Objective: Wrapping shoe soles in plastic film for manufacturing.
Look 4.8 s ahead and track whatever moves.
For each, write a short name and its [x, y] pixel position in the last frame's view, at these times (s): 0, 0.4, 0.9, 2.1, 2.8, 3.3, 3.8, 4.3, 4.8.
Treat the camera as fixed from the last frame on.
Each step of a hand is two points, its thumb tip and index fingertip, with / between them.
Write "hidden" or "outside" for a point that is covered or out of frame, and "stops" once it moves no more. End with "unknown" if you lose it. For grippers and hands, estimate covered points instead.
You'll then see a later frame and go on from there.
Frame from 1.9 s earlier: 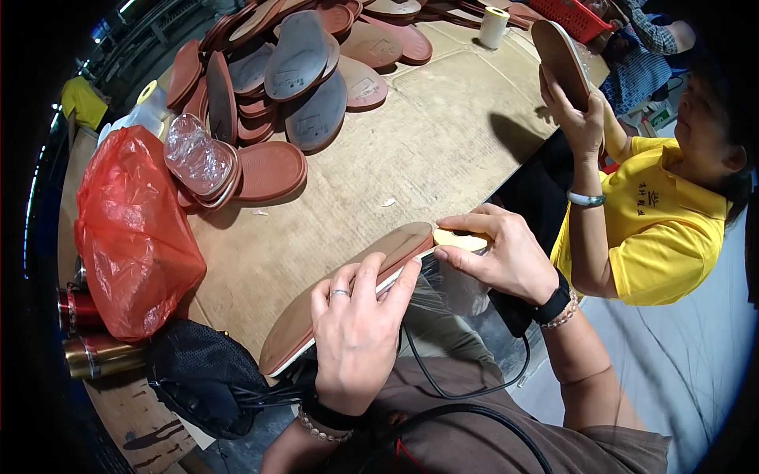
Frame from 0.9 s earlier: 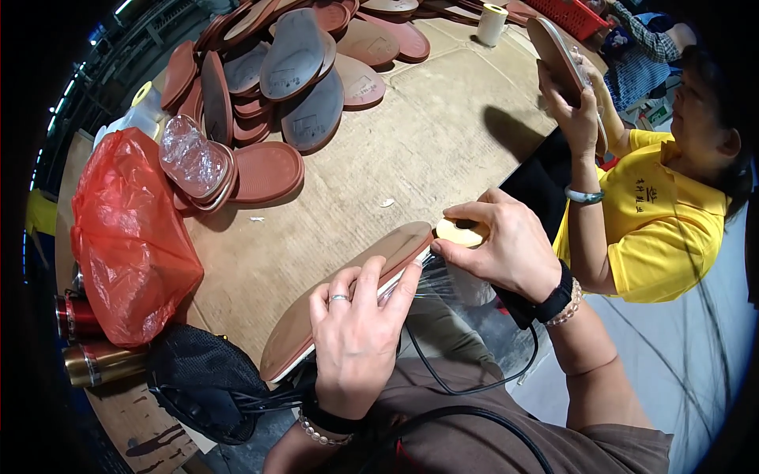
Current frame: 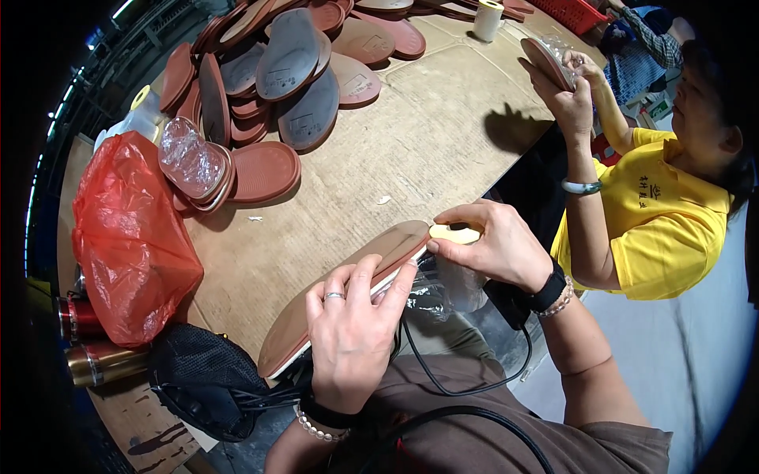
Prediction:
brown shoe sole with reddish rim: [340, 293] [339, 282] [325, 274] [330, 291] [324, 292] [325, 292] [326, 293] [324, 290] [332, 300]
plastic film roll with yellow tape edge: [458, 251] [456, 250] [457, 260] [431, 269] [440, 258] [440, 253] [440, 248] [438, 246] [448, 265]
left hand: [382, 301]/[408, 262] [360, 304]/[391, 266] [349, 305]/[364, 274] [376, 300]/[368, 222] [348, 312]/[365, 219] [347, 307]/[368, 217] [358, 306]/[372, 216] [374, 297]/[372, 217] [369, 323]/[372, 219]
right hand: [436, 245]/[449, 224] [432, 244]/[438, 215] [429, 261]/[430, 208] [411, 280]/[412, 241] [407, 280]/[417, 222] [408, 274]/[419, 215] [409, 266]/[419, 212] [409, 262]/[420, 212] [416, 290]/[425, 231]

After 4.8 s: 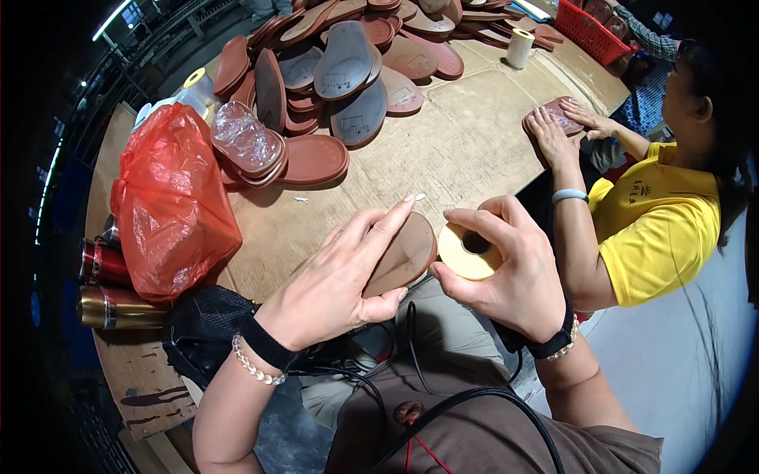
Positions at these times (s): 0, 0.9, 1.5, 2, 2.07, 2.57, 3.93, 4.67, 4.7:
brown shoe sole with reddish rim: [368, 269] [361, 284] [361, 283] [364, 280] [364, 280] [365, 277] [325, 302] [318, 302] [318, 303]
plastic film roll with yellow tape edge: [471, 248] [476, 261] [479, 251] [477, 238] [478, 238] [474, 235] [438, 285] [432, 276] [432, 276]
left hand: [397, 295]/[411, 203] [410, 311]/[412, 234] [404, 315]/[406, 229] [403, 312]/[404, 226] [403, 311]/[404, 225] [408, 310]/[403, 226] [399, 348]/[377, 274] [386, 357]/[367, 277] [386, 356]/[367, 276]
right hand: [442, 267]/[454, 217] [460, 297]/[456, 227] [450, 290]/[457, 230] [445, 265]/[459, 216] [446, 265]/[459, 215] [443, 261]/[458, 211] [417, 325]/[417, 262] [410, 311]/[419, 254] [409, 310]/[419, 254]

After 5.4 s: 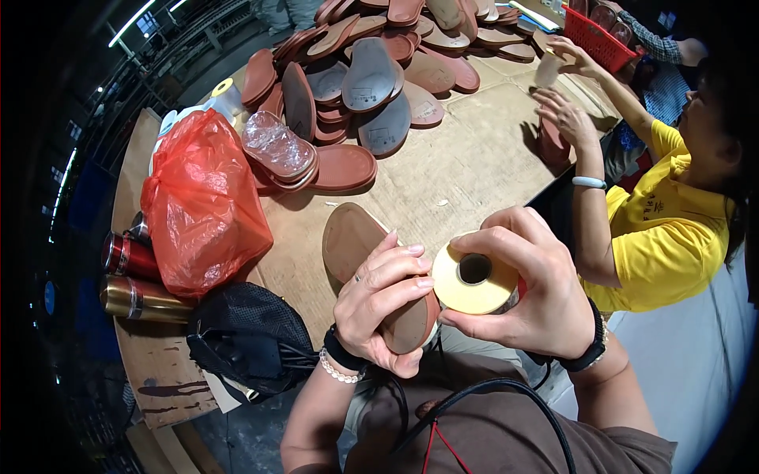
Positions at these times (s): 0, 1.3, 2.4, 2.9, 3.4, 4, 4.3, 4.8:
brown shoe sole with reddish rim: [379, 275] [333, 238] [325, 238] [326, 237] [326, 238] [323, 245] stops
plastic film roll with yellow tape edge: [476, 274] [415, 237] [401, 245] [400, 230] [399, 231] [392, 249] [394, 237] [390, 232]
left hand: [432, 353]/[426, 278] [376, 290]/[352, 231] [374, 296]/[358, 241] [374, 298]/[357, 242] [376, 297]/[359, 241] [366, 300]/[341, 240] stops
right hand: [453, 308]/[464, 251] [399, 269]/[402, 210] [400, 287]/[378, 215] [386, 260]/[389, 196] [388, 260]/[388, 196] [389, 284]/[378, 213] [387, 276]/[380, 208] [384, 263]/[381, 200]

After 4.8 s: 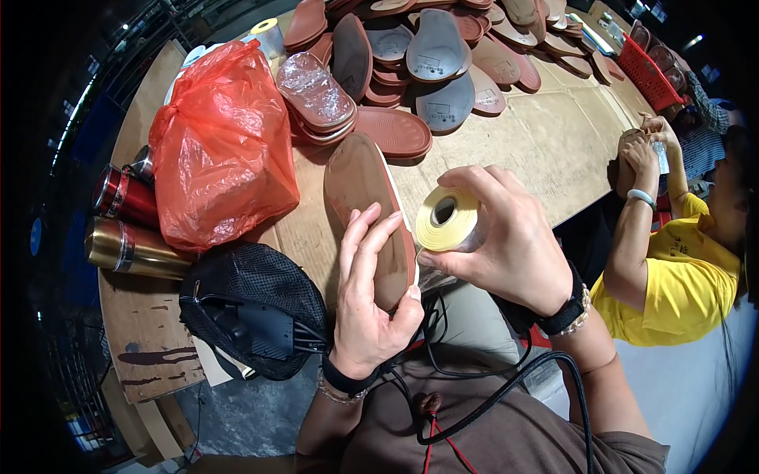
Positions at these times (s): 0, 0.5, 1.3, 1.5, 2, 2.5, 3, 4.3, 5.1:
plastic film roll with yellow tape edge: [452, 220] [448, 224] [437, 259] [439, 249] [440, 238] [437, 238] [435, 238] [430, 249] [431, 241]
left hand: [410, 291]/[395, 217] [410, 294]/[400, 222] [401, 305]/[377, 243] [404, 304]/[378, 242] stops
right hand: [436, 252]/[451, 183] [433, 254]/[446, 193] [430, 292]/[423, 222] [434, 281]/[428, 218] [431, 263]/[435, 209] [429, 262]/[432, 210] [429, 261]/[430, 210] [425, 276]/[417, 217] [428, 267]/[420, 210]

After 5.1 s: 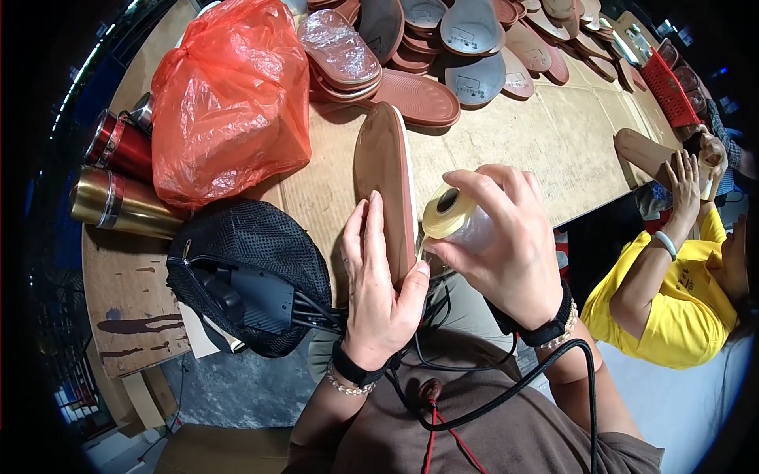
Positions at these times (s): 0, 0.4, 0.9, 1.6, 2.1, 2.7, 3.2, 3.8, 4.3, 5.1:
brown shoe sole with reddish rim: [387, 197] [387, 197] [387, 198] [390, 194] [390, 195] [389, 196] [383, 195] [392, 215] stops
plastic film roll with yellow tape edge: [458, 216] [453, 215] [452, 217] [454, 217] [454, 209] [452, 213] [447, 209] [445, 228] [457, 223] [454, 206]
right hand: [448, 244]/[452, 180] [444, 240]/[448, 180] [442, 239]/[450, 181] [441, 245]/[447, 183] [444, 234]/[452, 179] [442, 233]/[448, 177] [439, 225]/[446, 179] [435, 250]/[438, 191] [450, 244]/[450, 190] [448, 234]/[449, 179]

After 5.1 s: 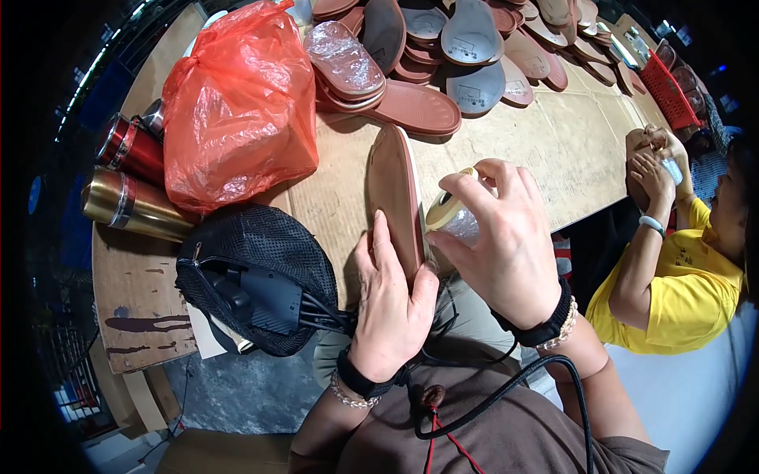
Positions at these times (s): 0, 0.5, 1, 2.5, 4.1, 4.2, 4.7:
brown shoe sole with reddish rim: [397, 217] [399, 224] [395, 224] [410, 221] [405, 228] stops
left hand: [425, 269]/[373, 217] [419, 259]/[369, 212] [414, 240]/[394, 220] [426, 240]/[381, 209] [405, 243]/[412, 240] stops
right hand: [450, 237]/[450, 185] [441, 231]/[447, 188] [436, 227]/[442, 183] [446, 224]/[453, 177] [423, 239]/[435, 196] [423, 237]/[435, 194] [442, 200]/[463, 166]

